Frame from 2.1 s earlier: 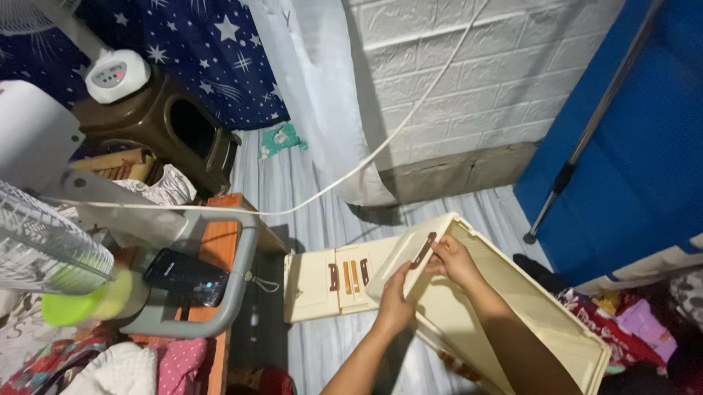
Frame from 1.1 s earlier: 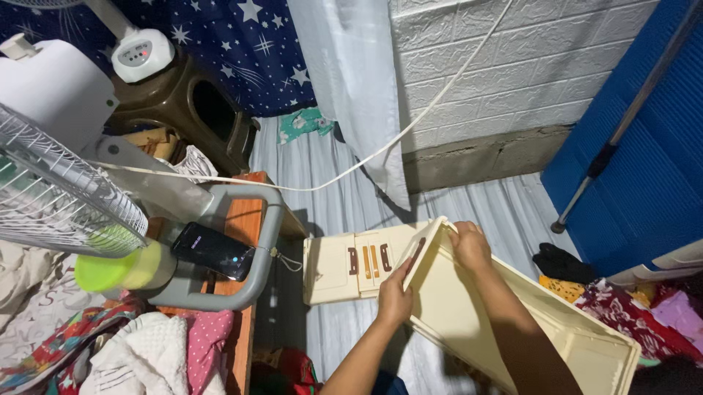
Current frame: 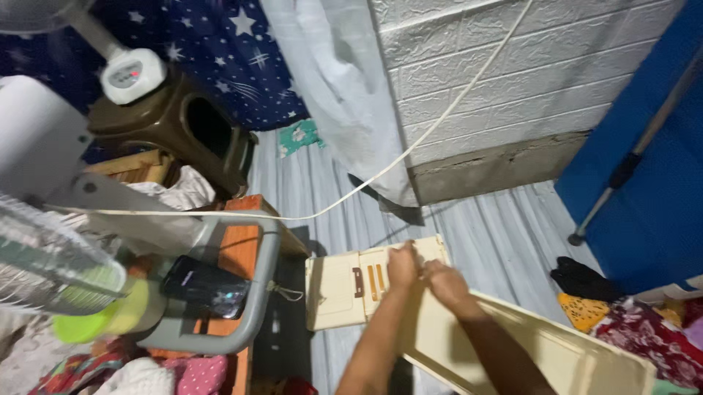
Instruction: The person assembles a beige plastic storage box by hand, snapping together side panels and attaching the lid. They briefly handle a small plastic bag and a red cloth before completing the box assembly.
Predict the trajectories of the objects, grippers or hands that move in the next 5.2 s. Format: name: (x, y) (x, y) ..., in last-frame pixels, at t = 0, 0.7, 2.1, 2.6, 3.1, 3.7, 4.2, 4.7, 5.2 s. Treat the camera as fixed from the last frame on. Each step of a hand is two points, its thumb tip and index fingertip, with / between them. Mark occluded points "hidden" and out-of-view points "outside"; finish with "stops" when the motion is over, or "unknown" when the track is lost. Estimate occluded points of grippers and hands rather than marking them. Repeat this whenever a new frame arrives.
beige plastic folding storage box: (516, 351) (506, 332) (437, 320) (420, 319) (421, 314) (410, 310) (413, 304) (413, 305) (400, 310)
left hand: (417, 255)/(417, 246) (389, 275)/(387, 266) (504, 283)/(507, 282) (496, 313)/(504, 311) (494, 332)/(485, 323) (491, 345)/(494, 330) (513, 324)/(495, 316) (511, 322)/(493, 319) (486, 302)/(470, 295)
right hand: (429, 272)/(427, 267) (454, 271)/(454, 256) (541, 301)/(550, 280) (535, 275)/(544, 267) (525, 266)/(534, 259) (498, 291)/(514, 254) (510, 284)/(516, 256) (508, 284)/(506, 254) (502, 298)/(500, 266)

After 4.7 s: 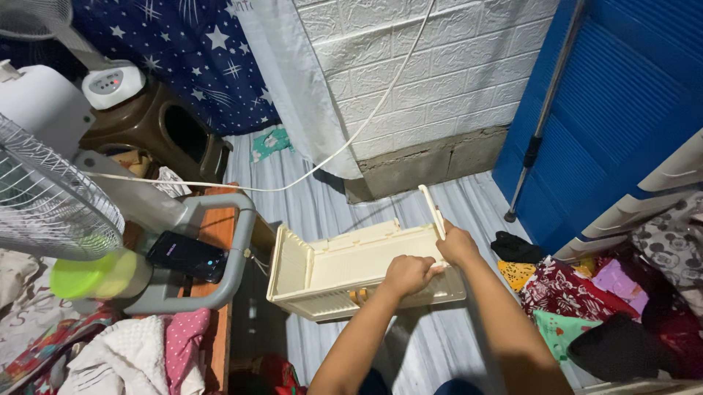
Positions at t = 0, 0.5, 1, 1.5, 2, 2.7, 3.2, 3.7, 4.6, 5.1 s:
beige plastic folding storage box: (365, 267) (355, 274) (365, 277) (380, 266) (405, 256) (412, 253) (417, 253) (420, 252) (416, 252) (412, 250)
left hand: (441, 270)/(429, 271) (424, 259)/(413, 257) (394, 290)/(396, 281) (394, 284)/(390, 273) (311, 266)/(315, 255) (323, 273)/(318, 251) stops
right hand: (441, 243)/(440, 220) (437, 256)/(436, 231) (459, 259)/(459, 240) (439, 285)/(435, 279) (394, 285)/(389, 270) (343, 279)/(343, 271) (360, 263)/(365, 252) (391, 256)/(390, 237) (411, 251)/(422, 244) (418, 262)/(423, 257)

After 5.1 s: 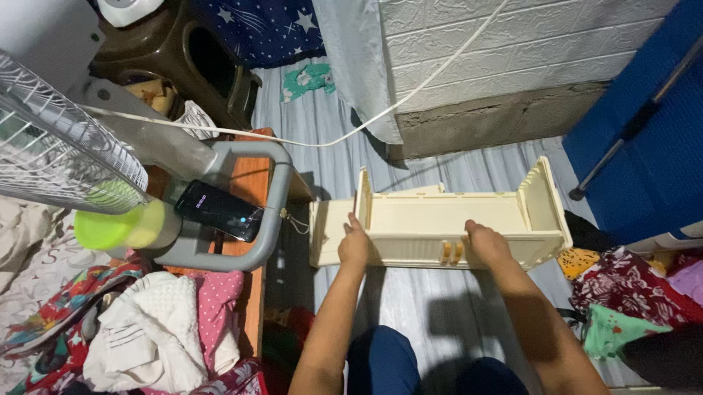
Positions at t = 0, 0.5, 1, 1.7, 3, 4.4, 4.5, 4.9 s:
beige plastic folding storage box: (459, 223) (438, 224) (437, 222) (430, 220) (431, 240) (432, 223) (427, 223) (426, 225)
left hand: (360, 237)/(346, 214) (337, 239)/(328, 217) (335, 239)/(327, 221) (387, 240)/(387, 236) (419, 294)/(424, 284) (407, 225)/(407, 221) (404, 225)/(404, 221) (422, 227)/(428, 207)
right hand: (464, 236)/(470, 231) (442, 250)/(445, 245) (441, 239)/(435, 223) (531, 247)/(529, 224) (516, 231)/(508, 226) (522, 230)/(520, 219) (527, 230)/(523, 219) (530, 234)/(526, 221)

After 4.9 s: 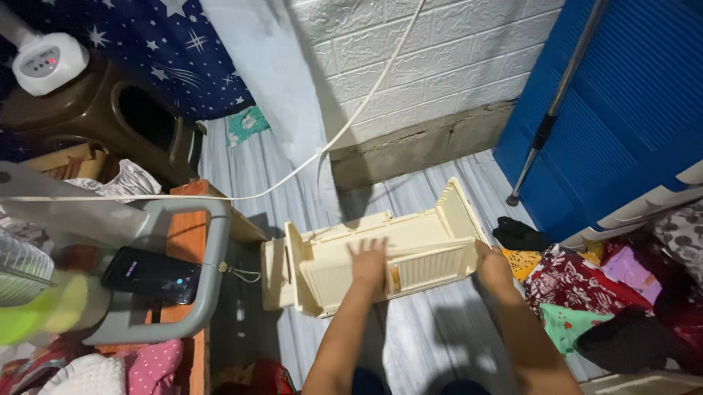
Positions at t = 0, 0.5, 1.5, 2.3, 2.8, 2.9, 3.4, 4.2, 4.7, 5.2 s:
beige plastic folding storage box: (384, 255) (385, 257) (382, 250) (391, 257) (417, 267) (417, 267) (409, 256) (396, 237) (388, 255) (400, 255)
left hand: (381, 258)/(384, 237) (410, 277)/(404, 275) (401, 263)/(399, 257) (302, 282)/(296, 257) (304, 284)/(312, 261) (309, 285)/(318, 261) (308, 277)/(310, 257) (303, 287)/(297, 260) (371, 339)/(353, 324) (371, 348)/(357, 332)
right hand: (482, 251)/(476, 239) (489, 258)/(480, 240) (472, 263)/(469, 253) (388, 293)/(380, 280) (419, 289)/(416, 279) (415, 281)/(418, 269) (399, 267)/(405, 259) (425, 256)/(417, 250) (443, 248)/(450, 229) (436, 277)/(442, 248)

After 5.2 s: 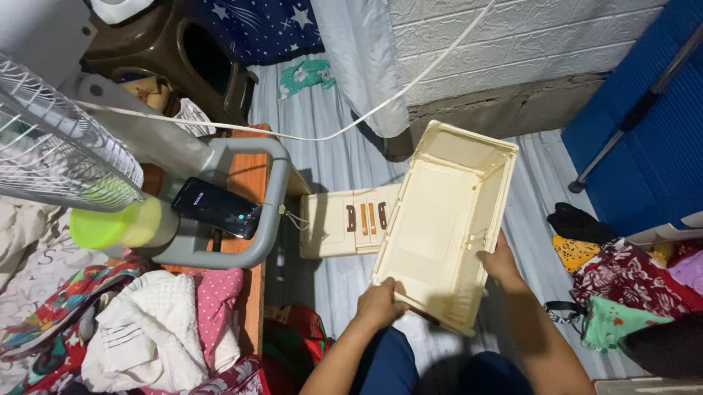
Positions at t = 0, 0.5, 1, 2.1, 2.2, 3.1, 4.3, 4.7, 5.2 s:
beige plastic folding storage box: (445, 225) (451, 211) (451, 203) (464, 204) (466, 207) (473, 232) (450, 240) (441, 243) (451, 246)
left hand: (407, 308)/(394, 291) (417, 295)/(420, 285) (391, 269)/(396, 262) (425, 272)/(423, 255) (426, 277)/(422, 260) (382, 248)/(384, 246) (428, 282)/(442, 276) (431, 293)/(445, 287) (429, 295)/(444, 289)
right hand: (478, 252)/(488, 224) (474, 228)/(494, 213) (423, 233)/(472, 215) (475, 265)/(489, 241) (477, 271)/(490, 246) (505, 275)/(506, 270) (555, 261)/(562, 258) (520, 271)/(527, 260) (564, 271)/(564, 270)

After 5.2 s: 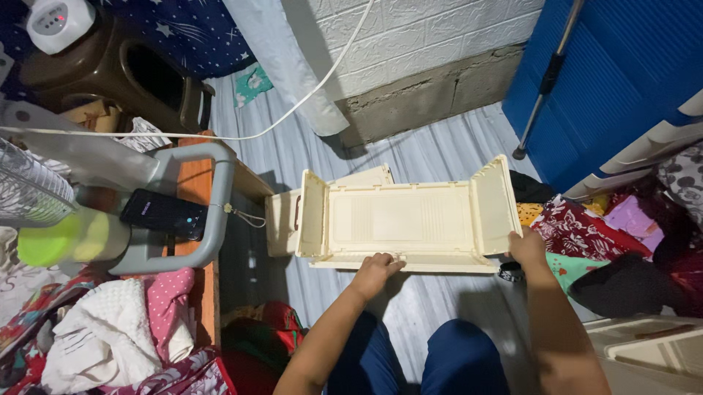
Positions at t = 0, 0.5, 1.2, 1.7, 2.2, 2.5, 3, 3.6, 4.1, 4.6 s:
beige plastic folding storage box: (406, 223) (395, 223) (392, 225) (398, 225) (403, 223) (403, 217) (414, 219) (415, 213) (416, 211) (407, 209)
left hand: (389, 271)/(403, 264) (395, 265)/(404, 259) (392, 268)/(401, 260) (340, 244)/(335, 224) (322, 230)/(316, 210) (314, 216)/(310, 201) (336, 197)/(333, 177) (378, 230)/(377, 225) (392, 231)/(383, 238) (321, 212)/(312, 199)
right hand: (511, 231)/(512, 231) (491, 229)/(496, 222) (405, 252)/(412, 239) (412, 256)/(406, 249) (417, 257)/(403, 238) (430, 239)/(417, 232) (430, 260)/(413, 261) (428, 248)/(417, 243) (425, 247)/(419, 246) (399, 248)/(394, 222)

